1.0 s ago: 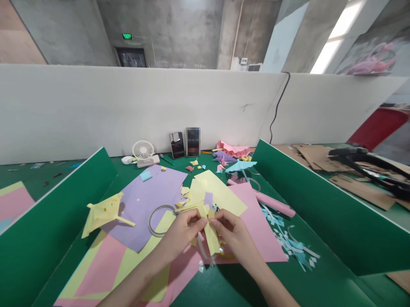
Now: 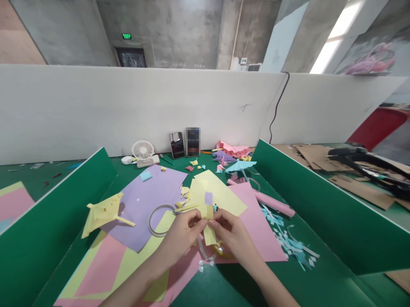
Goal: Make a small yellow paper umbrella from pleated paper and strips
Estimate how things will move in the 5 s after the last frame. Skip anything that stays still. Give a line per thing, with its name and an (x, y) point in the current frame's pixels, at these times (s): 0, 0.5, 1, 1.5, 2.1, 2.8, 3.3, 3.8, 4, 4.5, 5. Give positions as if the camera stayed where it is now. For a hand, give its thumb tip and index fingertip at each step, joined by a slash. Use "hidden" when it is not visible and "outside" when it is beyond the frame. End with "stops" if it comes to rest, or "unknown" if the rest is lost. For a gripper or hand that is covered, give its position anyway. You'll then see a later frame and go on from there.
narrow yellow paper strip: (206, 222) (205, 218) (205, 216) (205, 215) (203, 211) (203, 209) (203, 209) (202, 207) (201, 206) (192, 221) (180, 277)
narrow yellow paper strip: (211, 223) (210, 217) (213, 219) (212, 217) (212, 209) (213, 209) (211, 208) (209, 203) (211, 200) (216, 211) (202, 281)
left hand: (207, 219)/(202, 229) (209, 219)/(202, 230) (209, 218)/(204, 229) (208, 216)/(203, 229) (208, 216)/(203, 230) (208, 216)/(203, 229) (208, 217)/(206, 229) (208, 216)/(206, 228) (208, 216)/(207, 228) (192, 229)/(185, 248) (179, 275)/(171, 298)
right hand: (207, 218)/(212, 226) (208, 218)/(213, 225) (209, 218)/(214, 225) (209, 219)/(214, 226) (209, 219)/(214, 226) (209, 217)/(213, 225) (209, 218)/(214, 224) (208, 218)/(214, 224) (209, 217)/(213, 225) (212, 224)/(217, 239) (211, 285)/outside

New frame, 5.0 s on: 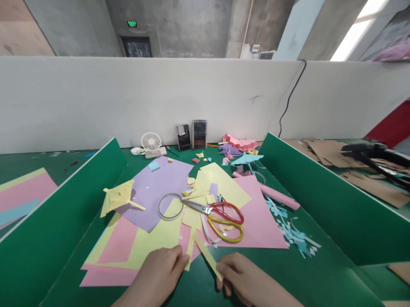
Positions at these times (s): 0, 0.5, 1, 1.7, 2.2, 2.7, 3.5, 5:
narrow yellow paper strip: (208, 257) (205, 268) stops
thin roll of white tape: (170, 206) (170, 206) (168, 202) (185, 204) (206, 209) (247, 224) hidden (224, 296)
left hand: (186, 253)/(179, 271) (172, 215)/(174, 221) (166, 209)/(172, 214) (186, 209)/(187, 215) (210, 221)/(214, 221) (239, 263)/(256, 251) (205, 238)/(206, 244) (199, 234)/(197, 241)
right hand: (215, 262)/(220, 289) (223, 279)/(240, 300) (200, 210)/(196, 207) (198, 206)/(191, 198) (219, 192)/(219, 194) (266, 194)/(265, 191) (208, 243)/(193, 236) (208, 249)/(205, 246)

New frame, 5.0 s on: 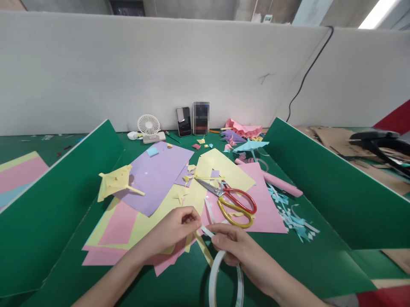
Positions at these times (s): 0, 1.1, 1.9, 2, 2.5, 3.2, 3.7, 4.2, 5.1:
thin roll of white tape: (226, 281) (262, 298) (253, 306) (252, 305) (250, 301) (251, 295) (252, 305) (274, 280) (193, 215)
left hand: (200, 220)/(198, 227) (192, 220)/(190, 227) (192, 222)/(190, 230) (192, 221)/(190, 230) (193, 220)/(190, 229) (192, 220)/(189, 228) (192, 221)/(188, 228) (187, 202)/(184, 212) (192, 206)/(196, 194)
right hand: (210, 236)/(207, 232) (230, 272)/(214, 253) (228, 278)/(221, 288) (228, 278)/(221, 289) (224, 271)/(219, 283) (225, 267)/(219, 279) (224, 272)/(220, 286) (236, 242)/(235, 257) (202, 206)/(186, 192)

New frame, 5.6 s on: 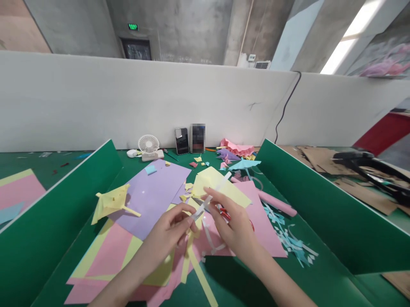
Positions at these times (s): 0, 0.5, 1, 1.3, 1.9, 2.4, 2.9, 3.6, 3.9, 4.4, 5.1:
thin roll of white tape: (190, 222) (186, 199) (180, 200) (181, 199) (187, 207) (190, 208) (192, 209) (164, 190) (165, 187) (173, 191) (174, 193)
red and yellow scissors: (225, 214) (223, 219) (224, 212) (223, 219) (220, 228) (221, 228) (226, 219) (229, 218) (228, 218) (229, 221) (228, 225)
left hand: (195, 213)/(197, 217) (186, 189)/(187, 196) (180, 190)/(182, 197) (181, 190)/(183, 194) (190, 193)/(191, 200) (191, 195)/(193, 202) (190, 196)/(192, 202) (171, 191)/(176, 188) (167, 185)/(170, 182) (173, 191)/(176, 188) (172, 193)/(182, 183)
right hand: (212, 204)/(203, 190) (239, 230)/(234, 225) (234, 225)/(231, 217) (222, 235)/(223, 221) (214, 244)/(213, 230) (217, 234)/(216, 235) (221, 225)/(223, 229) (232, 227)/(232, 217) (232, 227)/(233, 217) (233, 231)/(233, 220) (233, 232)/(231, 221)

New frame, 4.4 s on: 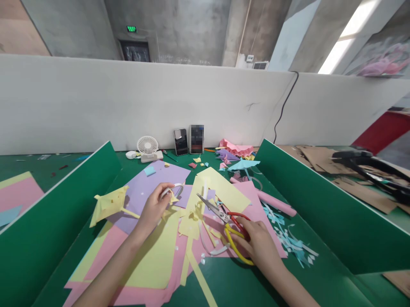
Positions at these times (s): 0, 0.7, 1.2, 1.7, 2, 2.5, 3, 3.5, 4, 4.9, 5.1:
thin roll of white tape: (172, 193) (173, 195) (165, 195) (157, 195) stops
red and yellow scissors: (228, 222) (228, 225) (228, 225) (222, 234) (223, 233) (232, 211) stops
cut strip of white tape: (204, 193) (204, 193) (204, 193) (190, 199) (168, 179) (163, 179) (181, 191) (173, 187) (163, 182) (159, 182) (159, 183)
bunch of yellow paper scraps: (184, 213) (184, 213) (184, 213) (184, 213) (184, 213) (184, 213) (184, 213) (184, 213) (184, 224) (195, 199) (214, 196)
left hand: (171, 192)/(175, 189) (171, 195)/(181, 185) (170, 195)/(173, 180) (189, 204)/(190, 211) (177, 193)/(178, 200) (178, 193)/(177, 190) (189, 203)/(195, 199) (181, 196)/(190, 194) (172, 190)/(174, 192) (169, 189)/(170, 191) (169, 190)/(170, 191)
right hand: (233, 232)/(233, 221) (232, 233)/(231, 222) (232, 233)/(231, 222) (226, 243)/(226, 228) (228, 242)/(225, 225) (238, 218)/(237, 209) (198, 207)/(195, 204) (206, 202)/(200, 205) (182, 232)/(183, 219) (196, 197)/(192, 198) (217, 195)/(207, 190)

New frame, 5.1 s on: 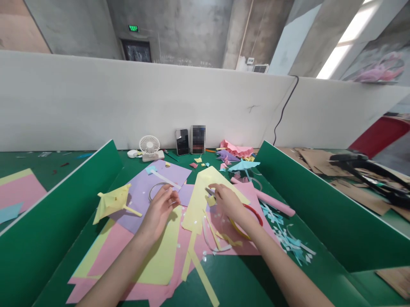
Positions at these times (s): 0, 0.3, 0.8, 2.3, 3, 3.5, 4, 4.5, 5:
bunch of yellow paper scraps: (216, 195) (213, 208) (216, 221) (201, 217) (287, 224) (282, 226) stops
right hand: (218, 194)/(208, 189) (214, 202)/(209, 204) (215, 215)/(212, 212) (206, 215)/(202, 216) (279, 211)/(275, 212) (278, 203)/(275, 206) (261, 202)/(255, 204) (218, 205)/(215, 209) (228, 197)/(228, 205)

